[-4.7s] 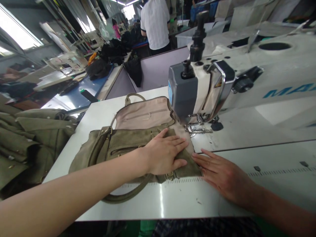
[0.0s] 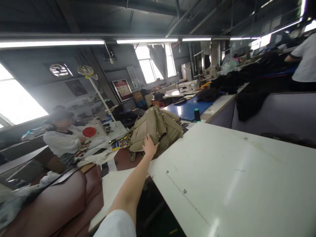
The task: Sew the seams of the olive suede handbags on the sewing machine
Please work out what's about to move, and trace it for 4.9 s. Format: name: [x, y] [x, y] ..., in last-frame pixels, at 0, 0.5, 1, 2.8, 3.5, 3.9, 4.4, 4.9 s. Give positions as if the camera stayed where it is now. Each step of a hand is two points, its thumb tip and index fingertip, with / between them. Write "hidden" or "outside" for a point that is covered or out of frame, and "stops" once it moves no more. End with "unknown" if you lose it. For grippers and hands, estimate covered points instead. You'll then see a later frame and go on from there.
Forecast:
olive suede handbag with beige lining: [150, 128] [168, 138] [297, 216] outside outside outside outside outside
left hand: [160, 139]/[154, 133] [172, 125]/[171, 126] outside outside outside/[309, 218] outside outside outside

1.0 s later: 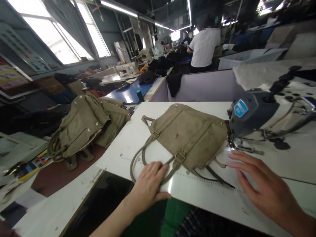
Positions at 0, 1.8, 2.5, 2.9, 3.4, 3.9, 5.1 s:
olive suede handbag with beige lining: [189, 136] [169, 177] [168, 170] [169, 171] [167, 170] [167, 170] [176, 160]
left hand: [174, 200]/[170, 165] [192, 162]/[189, 157] [199, 141]/[195, 136] [196, 145]/[208, 137] [206, 145]/[208, 138] [206, 145]/[208, 138] [215, 140]/[210, 136]
right hand: [236, 178]/[226, 167] [205, 150]/[207, 150] [214, 182]/[205, 179] [212, 180]/[203, 184] [211, 190]/[201, 193] [213, 192]/[202, 194] unknown

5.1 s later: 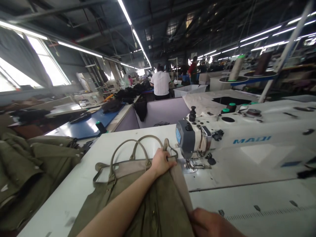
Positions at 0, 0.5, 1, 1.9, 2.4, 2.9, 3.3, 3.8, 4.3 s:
olive suede handbag with beige lining: [138, 204] [149, 216] [153, 213] [154, 197] [152, 218] [154, 217] [157, 218] [158, 219] [160, 219]
left hand: [174, 163]/[169, 160] [185, 166]/[181, 161] [185, 163]/[180, 159] [181, 178]/[187, 170] [177, 235]/outside outside [190, 222]/[196, 203] [189, 228]/[203, 205] [189, 230]/[201, 204]

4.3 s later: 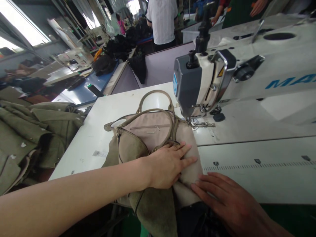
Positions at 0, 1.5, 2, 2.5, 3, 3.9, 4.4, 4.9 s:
olive suede handbag with beige lining: [153, 168] [153, 142] [139, 160] [147, 175] [147, 174] [146, 176] [147, 173] [144, 170]
right hand: [214, 200]/[193, 190] [196, 136]/[184, 134] [182, 188]/[177, 189] [205, 186]/[186, 178] [194, 177]/[193, 167] [208, 191]/[188, 178] [192, 186]/[181, 184] [201, 207]/[184, 189]

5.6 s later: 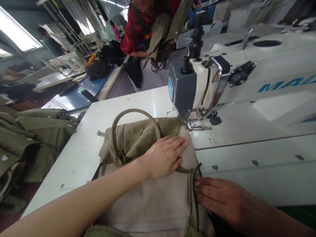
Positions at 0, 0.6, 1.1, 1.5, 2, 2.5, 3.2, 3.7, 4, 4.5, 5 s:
olive suede handbag with beige lining: [150, 176] [151, 161] [145, 162] [145, 166] [146, 167] [147, 164] [147, 136] [144, 124] [144, 118] [142, 117] outside
left hand: [183, 160]/[190, 142] [172, 140]/[183, 137] [168, 214]/[184, 198] [171, 226]/[192, 178] [179, 227]/[197, 186] [181, 219]/[196, 187] [176, 169]/[188, 156] [174, 147]/[187, 143] [170, 136]/[183, 133] [136, 136]/[133, 127] [91, 168]/[93, 170]
right hand: [215, 205]/[194, 200] [202, 165]/[189, 166] [214, 192]/[200, 193] [213, 192]/[196, 192] [214, 204]/[200, 198] [217, 202]/[199, 198] [207, 166]/[191, 162] [195, 148]/[186, 143] [195, 148]/[187, 137] [196, 157]/[186, 141] [142, 126]/[131, 128]

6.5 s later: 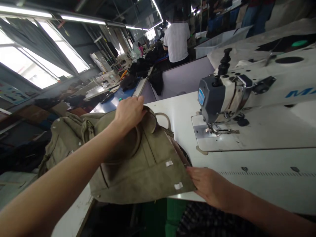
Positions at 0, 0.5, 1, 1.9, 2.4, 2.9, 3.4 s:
olive suede handbag with beige lining: [141, 161] [161, 170] [162, 172] [175, 153] [174, 151] [178, 141] [176, 164]
left hand: [149, 114]/[145, 108] [189, 141]/[186, 134] [190, 140]/[185, 139] [205, 128]/[202, 126] [205, 127]/[203, 125] [189, 119]/[195, 118] outside
right hand: [191, 189]/[178, 184] [212, 188]/[195, 165] [212, 184]/[195, 173] [231, 167]/[210, 155] [229, 169]/[210, 158] [227, 168]/[208, 156] [230, 173]/[210, 168]

